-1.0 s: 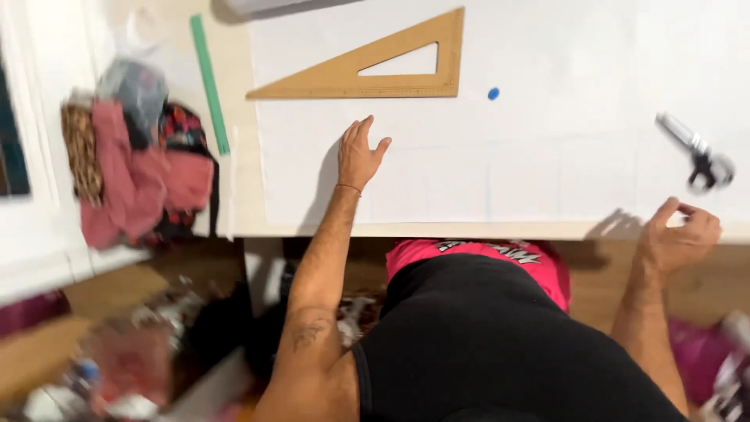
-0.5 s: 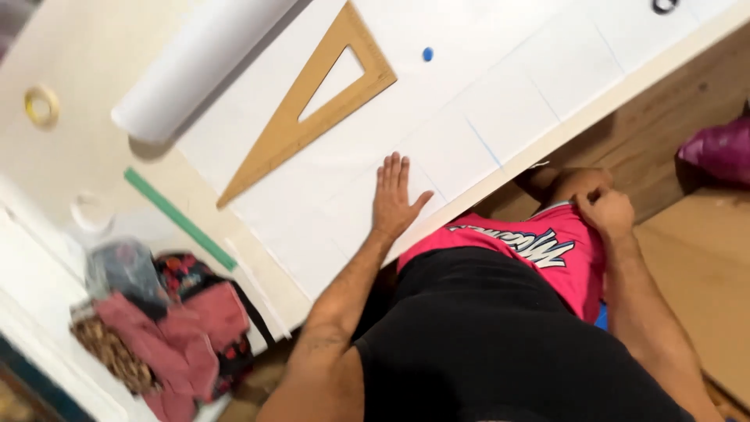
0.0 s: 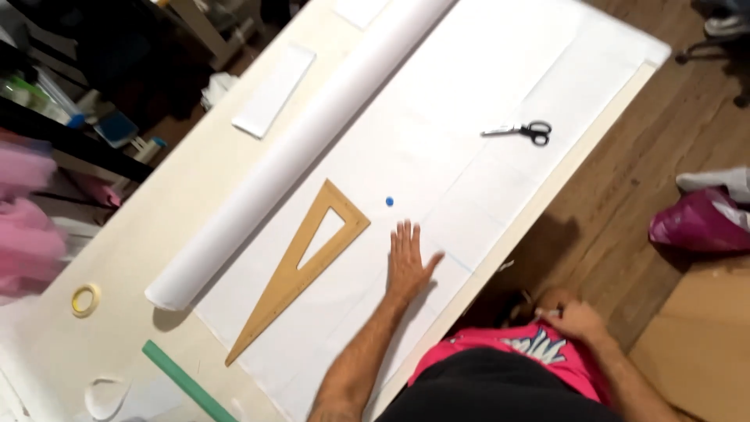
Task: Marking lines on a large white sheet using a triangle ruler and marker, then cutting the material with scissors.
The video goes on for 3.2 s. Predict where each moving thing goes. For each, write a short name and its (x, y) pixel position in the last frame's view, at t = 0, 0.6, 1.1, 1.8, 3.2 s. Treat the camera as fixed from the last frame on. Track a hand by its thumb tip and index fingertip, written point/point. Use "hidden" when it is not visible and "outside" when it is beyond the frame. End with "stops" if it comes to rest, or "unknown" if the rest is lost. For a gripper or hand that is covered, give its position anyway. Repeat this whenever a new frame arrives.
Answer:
black-handled scissors: (521, 131) (521, 131) (524, 135) (555, 119) outside
left hand: (442, 258)/(415, 227) (489, 278)/(455, 261) (511, 138)/(508, 129) (536, 135)/(531, 133) outside
right hand: (537, 312)/(559, 323) (602, 304)/(610, 321) (723, 280)/(717, 284) outside outside

